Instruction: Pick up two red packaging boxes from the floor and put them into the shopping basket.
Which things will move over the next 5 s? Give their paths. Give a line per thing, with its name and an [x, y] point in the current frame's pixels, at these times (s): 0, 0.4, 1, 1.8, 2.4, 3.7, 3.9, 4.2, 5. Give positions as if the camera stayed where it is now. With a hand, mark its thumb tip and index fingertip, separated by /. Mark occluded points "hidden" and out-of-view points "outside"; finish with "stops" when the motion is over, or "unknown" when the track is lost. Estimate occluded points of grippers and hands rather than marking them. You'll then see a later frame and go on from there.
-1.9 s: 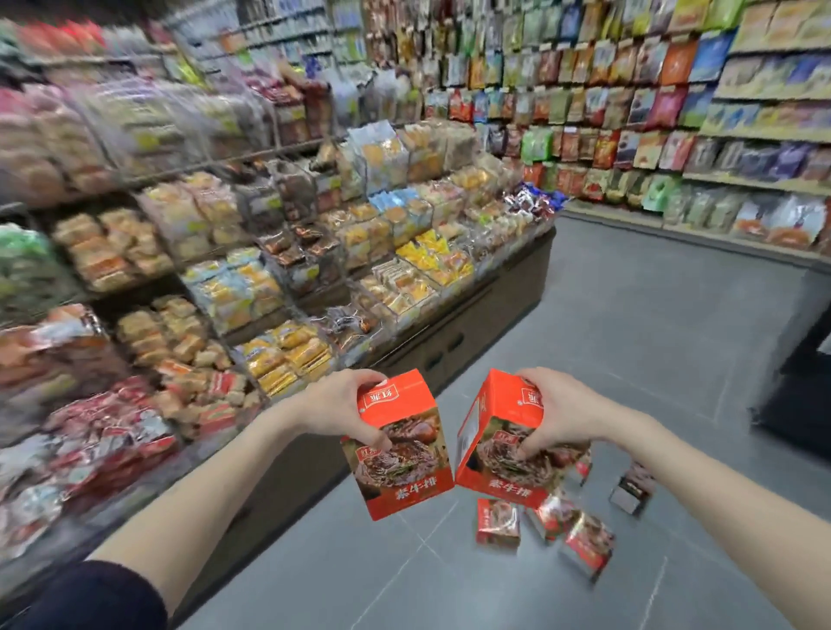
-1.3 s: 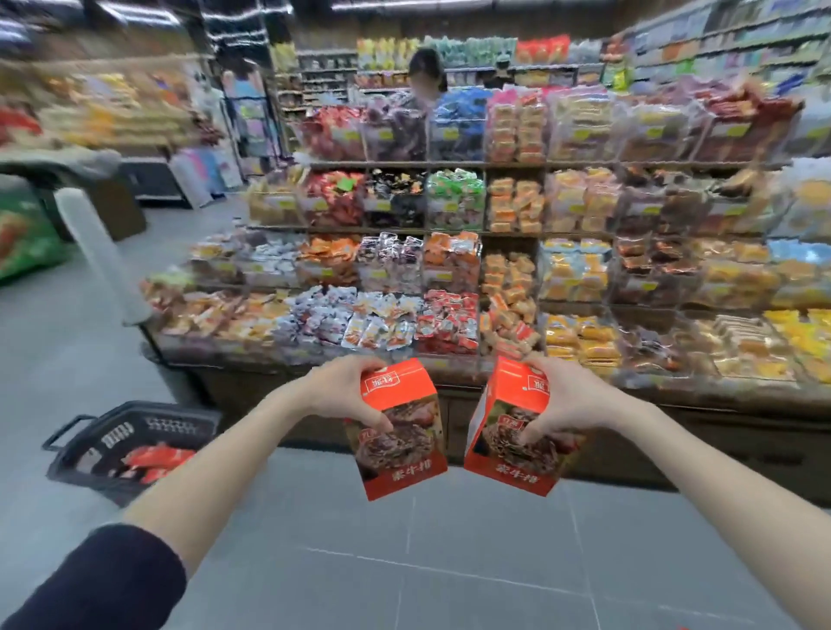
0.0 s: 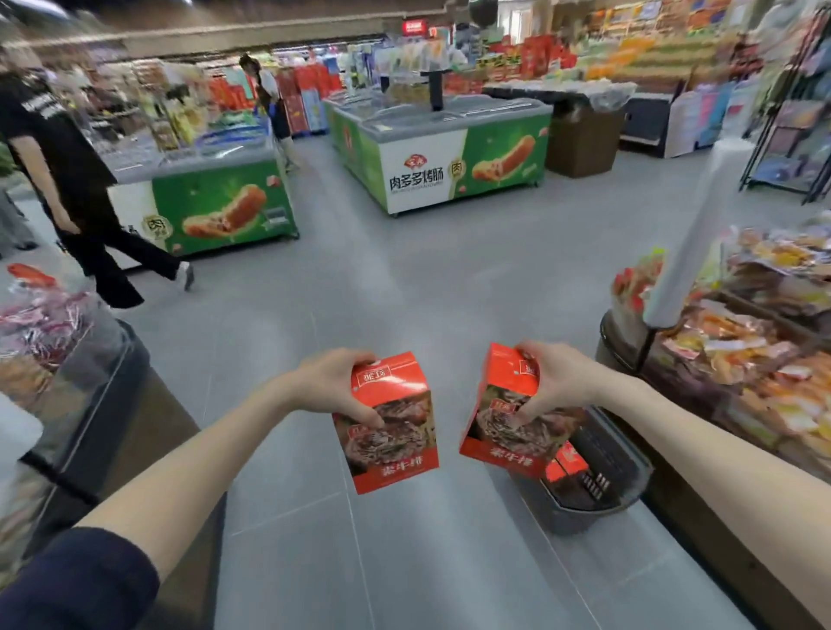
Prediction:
red steak snack box: [388, 422] [395, 330] [463, 265] [561, 307] [557, 371] [556, 386] [553, 380] [553, 380] hidden
red steak snack box: [515, 410] [491, 326] [525, 288] [599, 334] [577, 392] [573, 401] [573, 402] [573, 402] hidden
left hand: [389, 423]/[386, 366] [397, 325]/[393, 295] [463, 264]/[481, 246] [553, 310]/[578, 299] [544, 372]/[569, 364] [547, 388]/[569, 383] [559, 361]/[576, 361] [590, 327]/[618, 330] [644, 410]/[712, 446]
right hand: [509, 423]/[510, 360] [486, 331]/[486, 293] [518, 289]/[546, 271] [586, 337]/[626, 329] [566, 400]/[599, 392] [562, 408]/[592, 403] [580, 387]/[614, 388] [616, 357]/[659, 365] [600, 489]/[682, 573]

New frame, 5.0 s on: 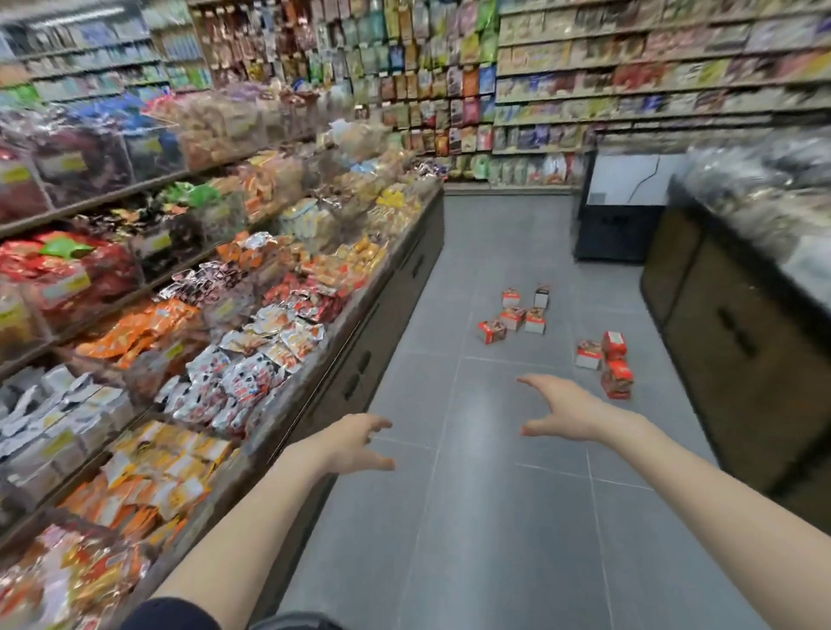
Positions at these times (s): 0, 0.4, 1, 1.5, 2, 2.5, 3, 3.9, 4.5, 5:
red steak snack box: [492, 331] [492, 331] [492, 331] [492, 331] [492, 331] [492, 331] [492, 331] [495, 330] [505, 316] [517, 309]
left hand: [396, 465]/[389, 421] [526, 353]/[512, 325] [540, 261]/[538, 248] [519, 242]/[517, 232] [510, 225]/[505, 221] [494, 221]/[489, 220] [500, 248]/[496, 247] [501, 330]/[489, 319] [506, 318]/[498, 308] [519, 312]/[508, 298]
right hand: [514, 427]/[517, 372] [643, 338]/[641, 299] [627, 251]/[636, 230] [595, 231]/[606, 219] [566, 211]/[570, 204] [538, 207]/[541, 204] [527, 231]/[531, 231] [518, 312]/[521, 310] [510, 306]/[514, 308] [513, 301]/[517, 303]

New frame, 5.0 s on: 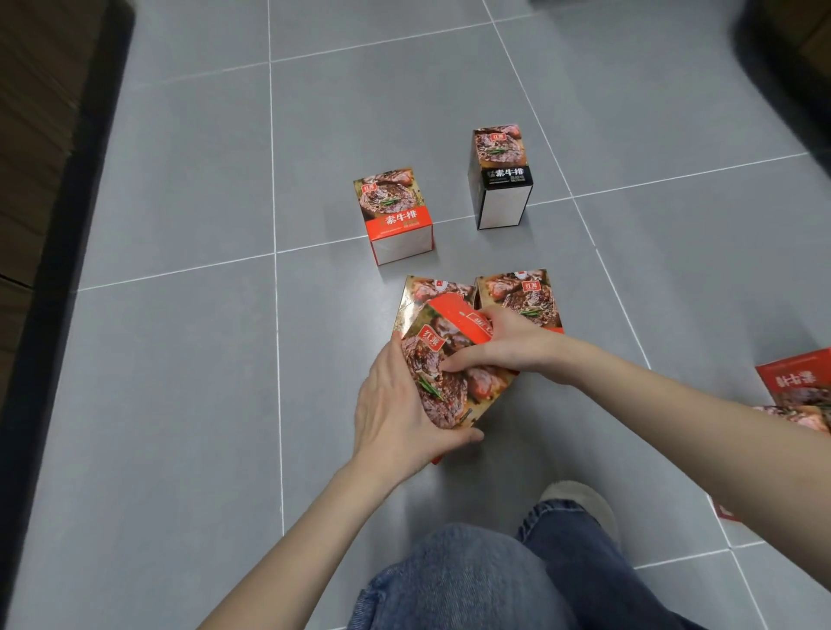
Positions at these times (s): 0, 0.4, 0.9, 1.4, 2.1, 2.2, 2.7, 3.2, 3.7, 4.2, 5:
red steak snack box: [454, 364] [539, 372] [560, 390] [546, 398] [541, 410] [544, 405] [749, 362] hidden hidden hidden hidden
red steak snack box: [435, 296] [433, 328] [427, 332] [425, 359] [424, 379] [425, 378] [417, 353] hidden hidden hidden hidden
left hand: [484, 432]/[399, 325] [434, 352]/[415, 273] [432, 342]/[446, 291] [404, 407]/[421, 333] [421, 394]/[432, 317] [425, 393]/[429, 316] [434, 367]/[423, 228] unknown
right hand: [439, 370]/[450, 332] [535, 362]/[540, 323] [557, 385]/[562, 337] [539, 395]/[546, 334] [530, 415]/[534, 346] [531, 409]/[534, 341] [767, 374]/[732, 251] unknown

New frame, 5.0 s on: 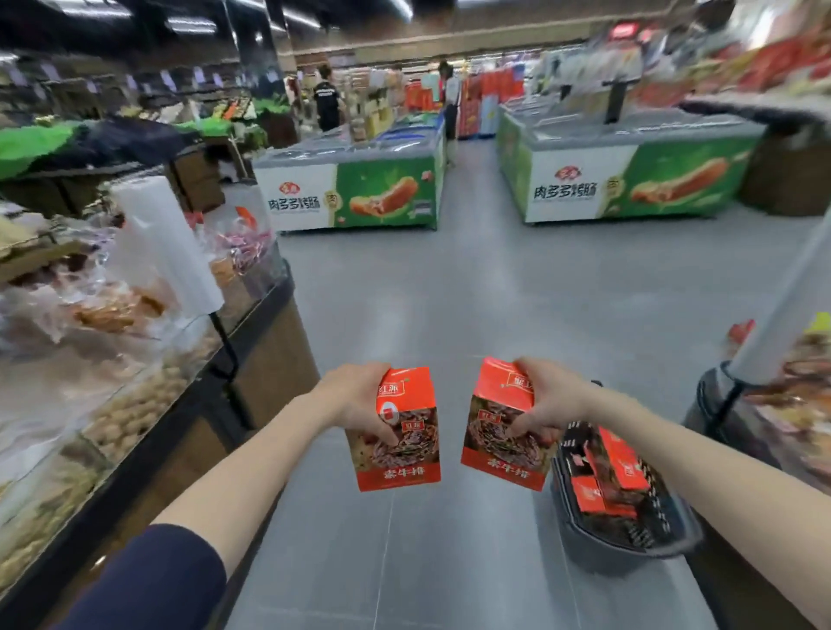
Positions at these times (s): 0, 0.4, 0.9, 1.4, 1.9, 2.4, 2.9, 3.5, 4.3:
red steak snack box: [512, 423] [580, 399] [647, 375] [633, 381] [609, 426] [598, 468] [601, 476] [606, 468] [606, 468]
red steak snack box: [396, 429] [475, 363] [565, 334] [597, 338] [595, 402] [590, 447] [590, 450] [603, 389] hidden
left hand: [403, 441]/[398, 383] [474, 371]/[483, 336] [563, 343]/[580, 315] [587, 342]/[620, 326] [577, 400]/[607, 393] [575, 441]/[602, 436] [570, 443]/[600, 439] [606, 382]/[635, 379] [671, 397]/[750, 420]
right hand: [504, 437]/[510, 379] [570, 400]/[591, 361] [632, 374]/[669, 356] [618, 382]/[659, 377] [592, 428]/[629, 428] [582, 470]/[612, 470] [578, 481]/[615, 481] [616, 427]/[649, 430] [629, 461]/[709, 504]

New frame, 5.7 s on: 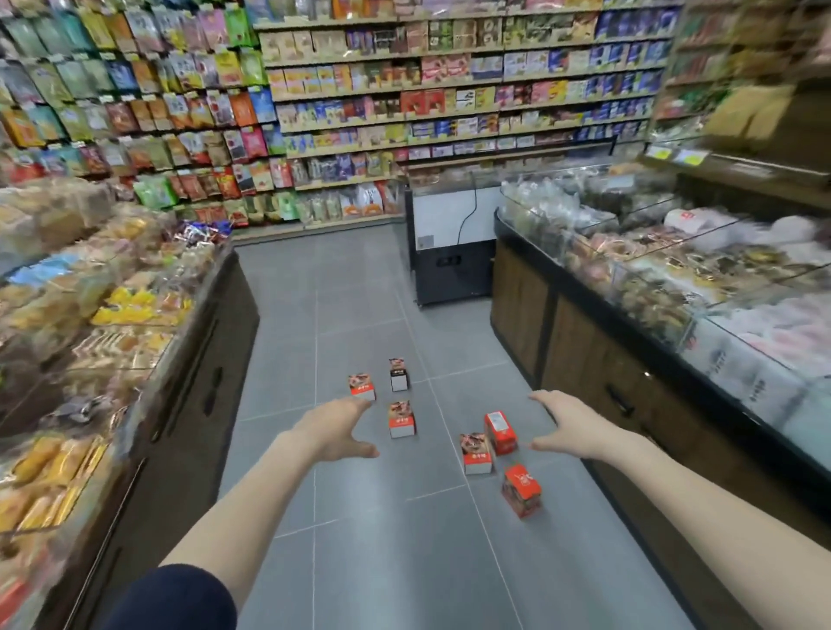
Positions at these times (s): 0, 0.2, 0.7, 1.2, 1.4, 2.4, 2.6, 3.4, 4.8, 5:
red steak snack box: [475, 453] [475, 453] [475, 453] [475, 453] [475, 453] [475, 453] [478, 456] [478, 475] [554, 476] [561, 505]
left hand: [380, 446]/[371, 393] [405, 410]/[400, 368] [448, 342]/[446, 319] [465, 312]/[477, 295] [472, 312]/[488, 299] [482, 425]/[489, 414] [475, 445]/[480, 426] [465, 472]/[473, 449] [510, 469]/[533, 450] [510, 488]/[540, 472]
right hand: [526, 442]/[529, 390] [527, 405]/[530, 367] [531, 339]/[539, 317] [523, 324]/[541, 309] [522, 333]/[544, 323] [513, 430]/[527, 422] [499, 441]/[511, 433] [478, 452]/[487, 440] [541, 455]/[558, 459] [549, 481]/[562, 484]

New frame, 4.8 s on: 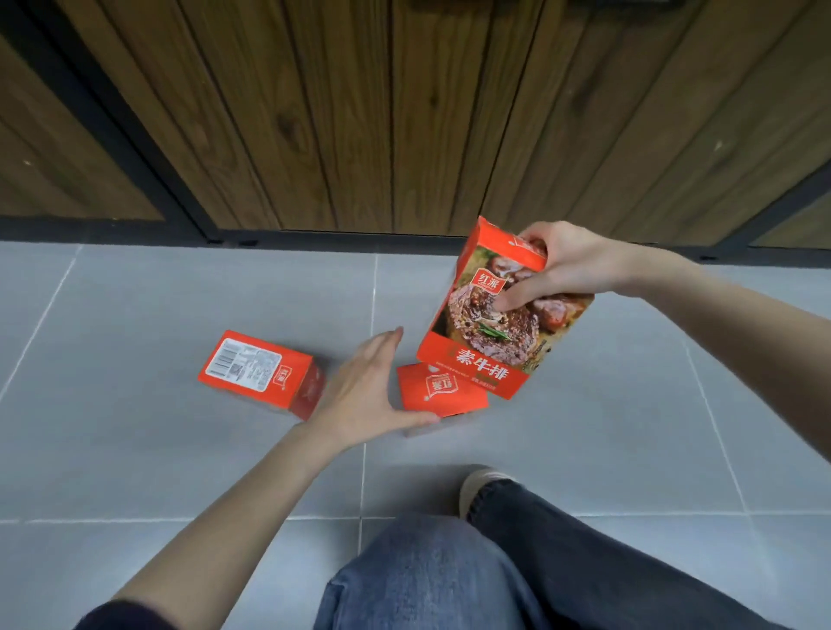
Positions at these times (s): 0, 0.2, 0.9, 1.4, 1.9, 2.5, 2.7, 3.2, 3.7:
red steak snack box: [503, 309] [592, 336] [670, 374] outside hidden hidden hidden hidden hidden
red steak snack box: [441, 391] [453, 386] [449, 393] [743, 224] hidden hidden hidden hidden hidden
left hand: [442, 415]/[404, 320] [466, 436]/[452, 337] [468, 407]/[442, 333] outside unknown
right hand: [493, 306]/[503, 267] [584, 329]/[596, 299] [668, 367]/[670, 328] unknown

